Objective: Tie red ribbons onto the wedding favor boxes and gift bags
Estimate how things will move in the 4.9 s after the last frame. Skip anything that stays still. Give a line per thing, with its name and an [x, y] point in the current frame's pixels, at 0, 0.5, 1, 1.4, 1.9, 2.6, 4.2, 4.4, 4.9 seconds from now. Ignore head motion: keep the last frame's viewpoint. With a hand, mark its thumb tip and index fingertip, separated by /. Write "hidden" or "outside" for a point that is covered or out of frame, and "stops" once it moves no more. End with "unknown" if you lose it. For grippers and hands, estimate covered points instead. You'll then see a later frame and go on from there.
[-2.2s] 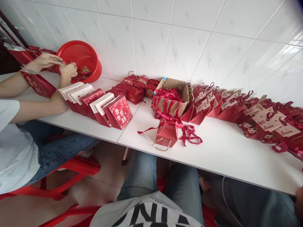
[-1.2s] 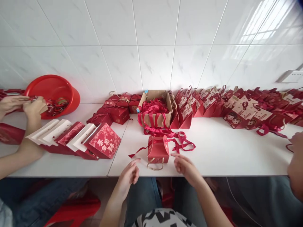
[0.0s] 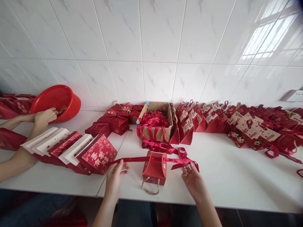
small red favor box with rope handles: [155, 168] [155, 168] [157, 174] [163, 183] [167, 184] [167, 186] [165, 175] stops
long red satin ribbon: [169, 160] [174, 154] [174, 147] [179, 152] [182, 156] [168, 149] [164, 168] stops
left hand: [126, 159]/[124, 163] [124, 134]/[124, 137] [149, 127]/[140, 141] [153, 130]/[149, 140] [152, 136]/[150, 137] [176, 149]/[167, 138] unknown
right hand: [190, 162]/[189, 162] [198, 141]/[198, 143] [185, 119]/[184, 122] [199, 119]/[199, 118] [200, 130]/[199, 130] [176, 146]/[168, 146] [208, 166]/[206, 171] [203, 168]/[202, 165] [172, 166]/[176, 168]

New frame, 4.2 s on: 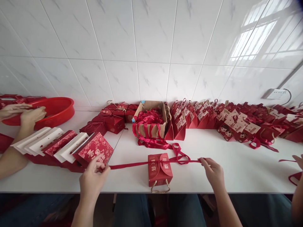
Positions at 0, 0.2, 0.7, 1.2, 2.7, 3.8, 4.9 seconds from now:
small red favor box with rope handles: [160, 169] [159, 168] [159, 169] [159, 168] [159, 171] [158, 175] [158, 174]
right hand: [198, 157]/[196, 162] [194, 159]/[193, 157] [166, 159]/[170, 161] [167, 158]/[178, 167] [163, 161]/[159, 156] [158, 161]/[159, 168] [161, 164]/[157, 160]

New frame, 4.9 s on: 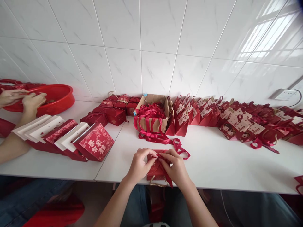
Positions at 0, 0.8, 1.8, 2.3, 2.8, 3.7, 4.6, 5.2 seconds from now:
small red favor box with rope handles: [157, 168] [157, 167] [157, 169] [157, 173] [156, 174] [157, 175] [157, 174] [159, 174]
long red satin ribbon: [159, 156] [159, 159] [159, 161] [158, 164] [154, 164] [153, 164] [157, 165] [159, 165]
left hand: [154, 156]/[155, 158] [154, 160]/[155, 159] [152, 159]/[156, 160] [153, 159]/[157, 162] [152, 155]/[155, 157] [154, 150]/[158, 153] [160, 160]/[144, 162] [160, 165]/[146, 166]
right hand: [161, 158]/[157, 155] [158, 159]/[156, 163] [165, 160]/[160, 161] [160, 157]/[159, 150] [163, 168]/[151, 169] [163, 166]/[150, 171] [165, 160]/[161, 157] [171, 154]/[171, 154]

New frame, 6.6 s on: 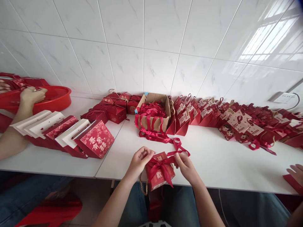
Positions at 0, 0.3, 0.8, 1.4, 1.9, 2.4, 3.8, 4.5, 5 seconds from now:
small red favor box with rope handles: [160, 171] [159, 170] [158, 170] [199, 126] stops
long red satin ribbon: [160, 165] [159, 164] [158, 164] [202, 121] stops
red floral gift bag: [97, 140] [97, 140] [97, 140] [97, 140] [97, 140] [97, 140] hidden [146, 152] [151, 150]
left hand: [154, 151]/[148, 156] [140, 152]/[142, 155] [146, 160]/[147, 159] [149, 160]/[148, 161] [147, 159]/[145, 159] [146, 160]/[144, 160] unknown
right hand: [175, 153]/[175, 164] [177, 164]/[175, 167] [155, 187]/[170, 163] [201, 169]/[200, 171] [245, 193]/[245, 197] [197, 171]/[198, 160] [203, 174]/[201, 167] [198, 172]/[197, 168] [192, 164]/[191, 160]

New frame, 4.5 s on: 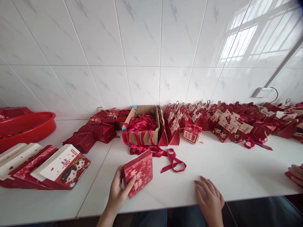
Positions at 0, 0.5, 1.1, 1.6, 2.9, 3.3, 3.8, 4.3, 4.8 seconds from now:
red floral gift bag: [138, 173] [143, 171] [157, 178] [156, 183] [150, 173] stops
short red ribbon: hidden hidden hidden hidden hidden hidden hidden [148, 126] [142, 120]
left hand: [134, 176]/[129, 169] [139, 165]/[133, 157] [147, 169]/[143, 164] [147, 166]/[148, 172] [133, 161]/[143, 154] [138, 147]/[141, 146] [153, 128]/[152, 125] [154, 129]/[152, 126] [146, 119]/[146, 118]
right hand: [197, 188]/[196, 182] [188, 180]/[187, 175] [165, 172]/[168, 157] [165, 174]/[163, 173] [153, 155]/[150, 153] [153, 155]/[151, 156] [152, 155]/[150, 155] [152, 156]/[152, 157] [151, 155]/[149, 151]

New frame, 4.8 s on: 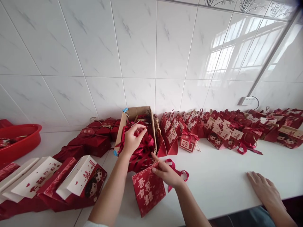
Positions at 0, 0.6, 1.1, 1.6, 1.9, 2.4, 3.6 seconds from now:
red floral gift bag: [148, 189] [149, 160] [147, 154] [147, 149] [150, 151] [150, 150] [152, 150]
short red ribbon: [141, 131] [141, 150] [146, 147] [149, 159] [149, 154] [148, 157] [147, 143]
left hand: [145, 131]/[145, 130] [140, 151]/[144, 151] [146, 148]/[148, 148] [152, 154]/[154, 155] [151, 150]/[150, 149] [151, 150]/[150, 153] [148, 143]/[151, 143]
right hand: [152, 169]/[148, 164] [155, 145]/[156, 150] [150, 142]/[154, 145] [148, 143]/[153, 147] [153, 140]/[156, 144] [151, 143]/[155, 145] [155, 142]/[157, 143]

